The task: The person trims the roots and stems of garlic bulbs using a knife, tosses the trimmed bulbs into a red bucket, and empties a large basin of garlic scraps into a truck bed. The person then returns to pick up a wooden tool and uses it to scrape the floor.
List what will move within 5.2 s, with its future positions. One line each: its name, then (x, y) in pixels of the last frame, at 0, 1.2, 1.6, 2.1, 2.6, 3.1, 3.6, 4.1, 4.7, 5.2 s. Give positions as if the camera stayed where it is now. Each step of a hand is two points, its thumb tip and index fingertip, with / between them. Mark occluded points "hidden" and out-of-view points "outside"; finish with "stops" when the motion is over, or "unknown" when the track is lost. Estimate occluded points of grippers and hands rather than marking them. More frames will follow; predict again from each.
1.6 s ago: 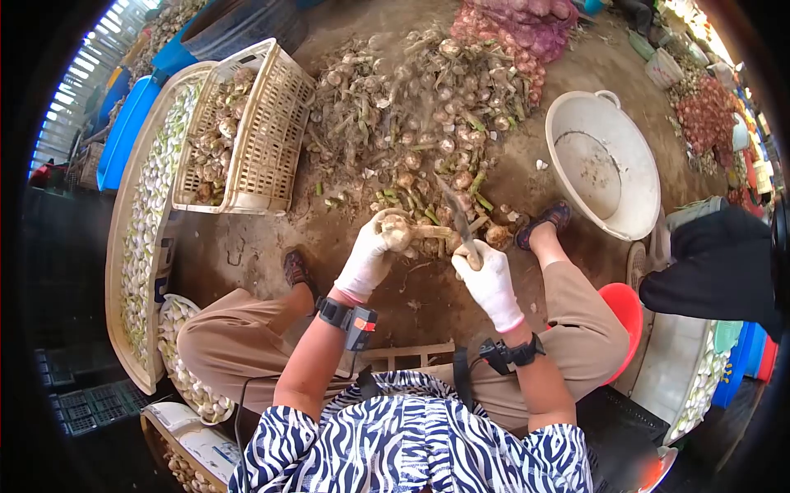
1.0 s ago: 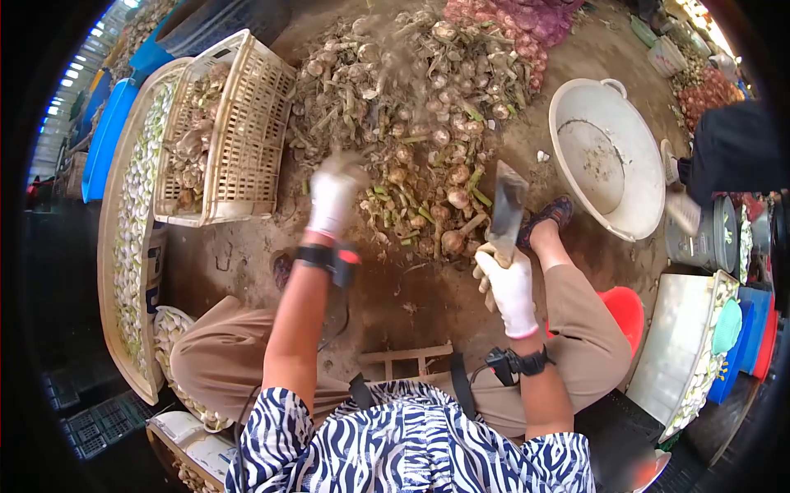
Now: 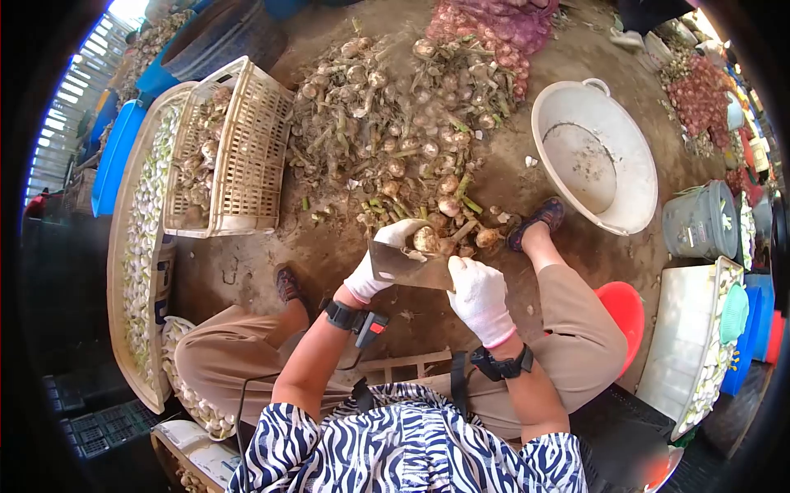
cleaver knife: (413, 269) (511, 209) (515, 210) (402, 273) (413, 273) (421, 242) (468, 214) (403, 243) (472, 212) (457, 220)
garlic bulb with dry stem: hidden (436, 216) (439, 217) (422, 245) (404, 260) (411, 274) (352, 240) (383, 247) (309, 232) hidden
left hand: (432, 255)/(432, 219) (409, 210)/(414, 205) (444, 217)/(437, 217) (429, 266)/(426, 228) (411, 286)/(411, 252) (401, 288)/(416, 276) (355, 260)/(368, 219) (388, 260)/(391, 229) (294, 231)/(320, 199) (357, 173)/(356, 175)
right hand: (450, 284)/(452, 269) (489, 244)/(489, 243) (491, 242)/(492, 241) (442, 286)/(443, 274) (451, 274)/(447, 264) (447, 267)/(451, 259) (456, 264)/(455, 256) (407, 256)/(411, 247) (467, 238)/(474, 234) (438, 268)/(438, 260)

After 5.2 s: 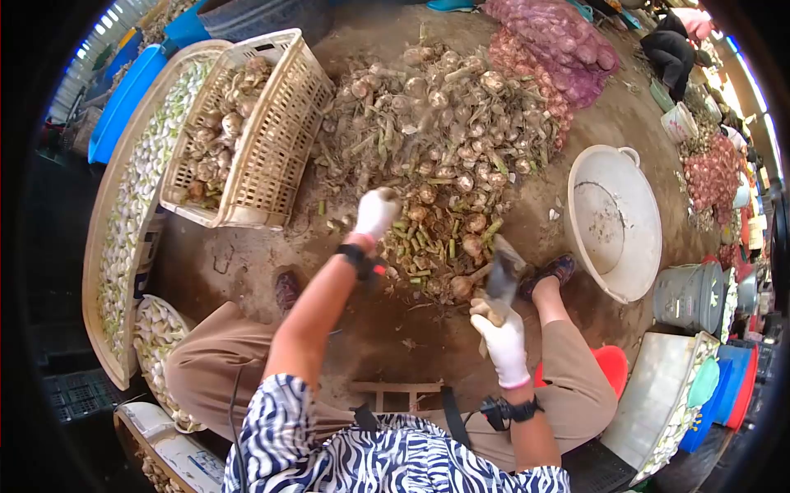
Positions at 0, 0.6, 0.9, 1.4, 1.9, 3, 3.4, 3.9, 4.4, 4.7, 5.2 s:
cleaver knife: (501, 277) (510, 282) (455, 309) (430, 335) (421, 328) (588, 281) (579, 280) (439, 313) (476, 296) (420, 333) (469, 295)
muddy garlic bulb: (427, 194) (451, 240) (476, 295) (457, 328) (448, 321) hidden hidden hidden hidden hidden hidden
garlic bulb with greenish stem: (476, 223) (476, 223) (476, 223) (476, 223) (476, 223) (474, 243) (448, 237) (458, 287) (428, 337) (434, 315) (434, 319)
left hand: (396, 195)/(393, 196) (450, 248)/(450, 227) (471, 312)/(471, 265) (457, 340)/(458, 298) (445, 340)/(443, 299) (472, 252)/(484, 242) (453, 246)/(449, 227) (462, 311)/(465, 270) (440, 369)/(445, 324) (439, 347)/(442, 306) (423, 337)/(446, 324)
right hand: (473, 320)/(475, 312) (493, 312)/(495, 309) (485, 332)/(494, 325) (469, 346)/(473, 340) (469, 334)/(473, 330) (547, 297)/(547, 293) (538, 301)/(540, 297) (480, 328)/(482, 321) (494, 313)/(495, 307) (467, 337)/(471, 329) (486, 318)/(488, 309)

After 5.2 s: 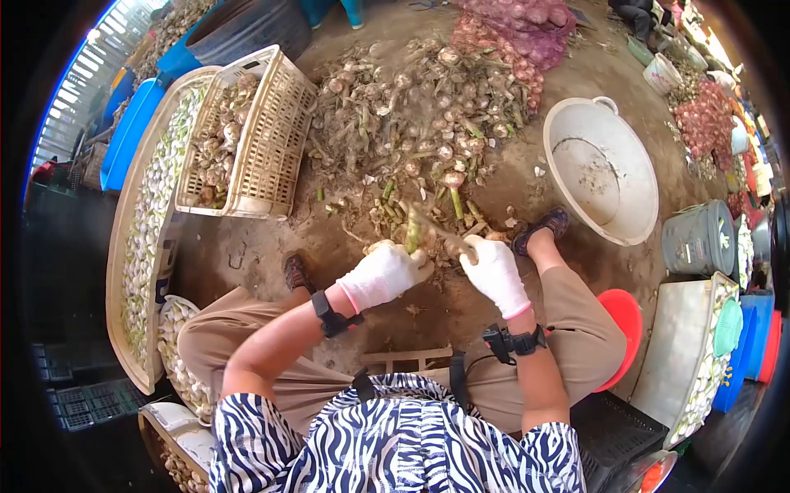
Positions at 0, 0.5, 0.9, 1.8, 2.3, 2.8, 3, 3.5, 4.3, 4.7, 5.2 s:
cleaver knife: (442, 233) (464, 234) (505, 207) (422, 252) (461, 232) (473, 212) (442, 215) (510, 201) (507, 218) (410, 257) (400, 275)
garlic bulb with greenish stem: (415, 261) (297, 154) hidden hidden hidden hidden hidden hidden hidden hidden hidden
garlic bulb with long green stem: (453, 179) (453, 179) (453, 179) (439, 224) (398, 264) (391, 242) (393, 240) hidden hidden hidden hidden
large garlic bulb with brown stem: (454, 246) (454, 246) (454, 246) (454, 246) (454, 246) (454, 246) (454, 246) (454, 246) (431, 211) (418, 229) (394, 249)
left hand: (405, 278)/(425, 264) (287, 159)/(300, 138) (414, 156)/(409, 154) (444, 244)/(438, 207) (413, 277)/(406, 237) (398, 244)/(400, 225) (390, 228)/(394, 223) (316, 156)/(317, 154) (434, 226)/(430, 216) (424, 252)/(420, 213) (407, 273)/(400, 236)
right hand: (462, 253)/(464, 245) (476, 258)/(477, 254) (496, 242)/(497, 242) (459, 267)/(462, 258) (467, 256)/(470, 252) (476, 245)/(476, 246) (452, 251)/(453, 251) (487, 236)/(487, 234) (488, 245)/(489, 241) (448, 273)/(450, 265) (438, 281)/(435, 266)

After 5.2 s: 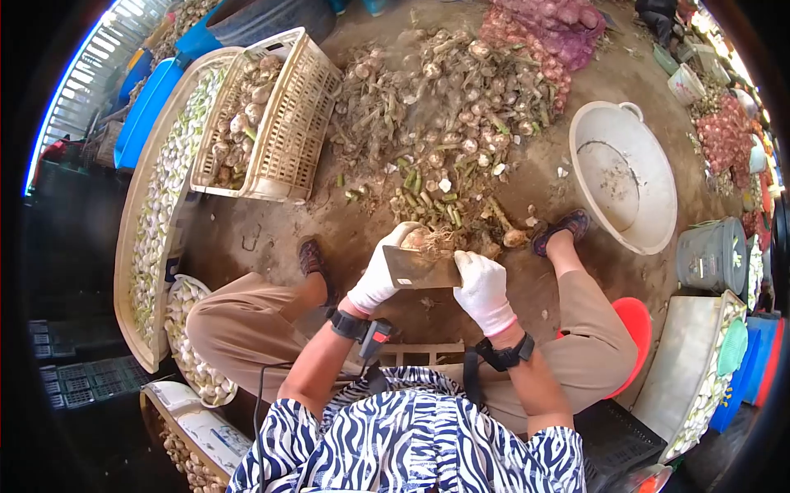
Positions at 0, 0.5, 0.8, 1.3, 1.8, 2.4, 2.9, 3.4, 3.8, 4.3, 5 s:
cleaver knife: (422, 267) (405, 271) (495, 227) (458, 225) (575, 199) (564, 205) (424, 264) (420, 261) (465, 217) (574, 201) (468, 237)
large garlic bulb with brown stem: (420, 242) (418, 239) (407, 227) (397, 237) hidden hidden hidden hidden hidden hidden hidden
yellowish garlic bulb: (515, 238) (515, 238) (515, 238) (515, 238) (515, 238) (511, 211) (436, 237) (427, 236) (411, 233) hidden hidden
left hand: (431, 267)/(425, 228) (422, 274)/(417, 225) (414, 254)/(414, 209) (383, 226)/(400, 210) (388, 159)/(390, 150) (514, 225)/(514, 207) (446, 258)/(442, 219) (438, 271)/(433, 227) (406, 222)/(416, 214) (414, 186)/(419, 176) (482, 238)/(479, 207)
right hand: (460, 277)/(458, 261) (457, 276)/(461, 266) (496, 249)/(496, 249) (474, 259)/(475, 255) (541, 231)/(543, 225) (547, 240)/(550, 237) (464, 273)/(465, 264) (472, 262)/(474, 255) (469, 253)/(470, 250) (534, 232)/(535, 228) (496, 261)/(502, 251)

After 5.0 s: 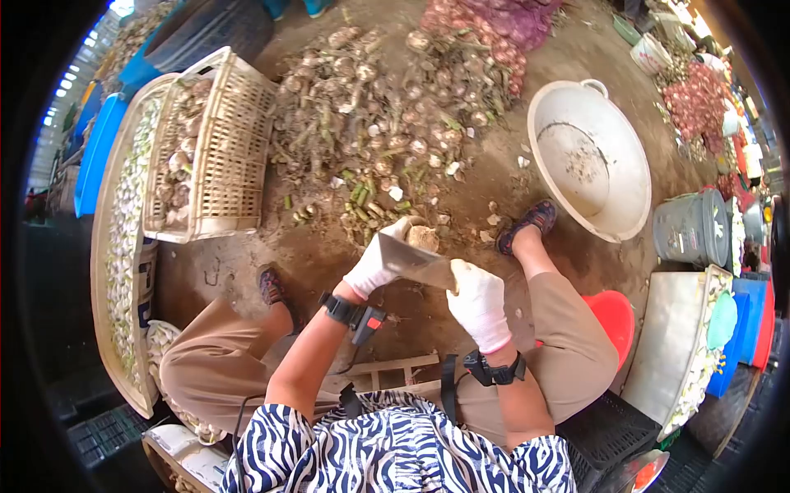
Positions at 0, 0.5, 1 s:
cleaver knife: (417, 263) (391, 275) (449, 249)
round garlic bulb: (421, 239) (365, 281) (359, 277)
left hand: (433, 261)/(427, 226) (390, 312)/(378, 268) (376, 297)/(370, 258)

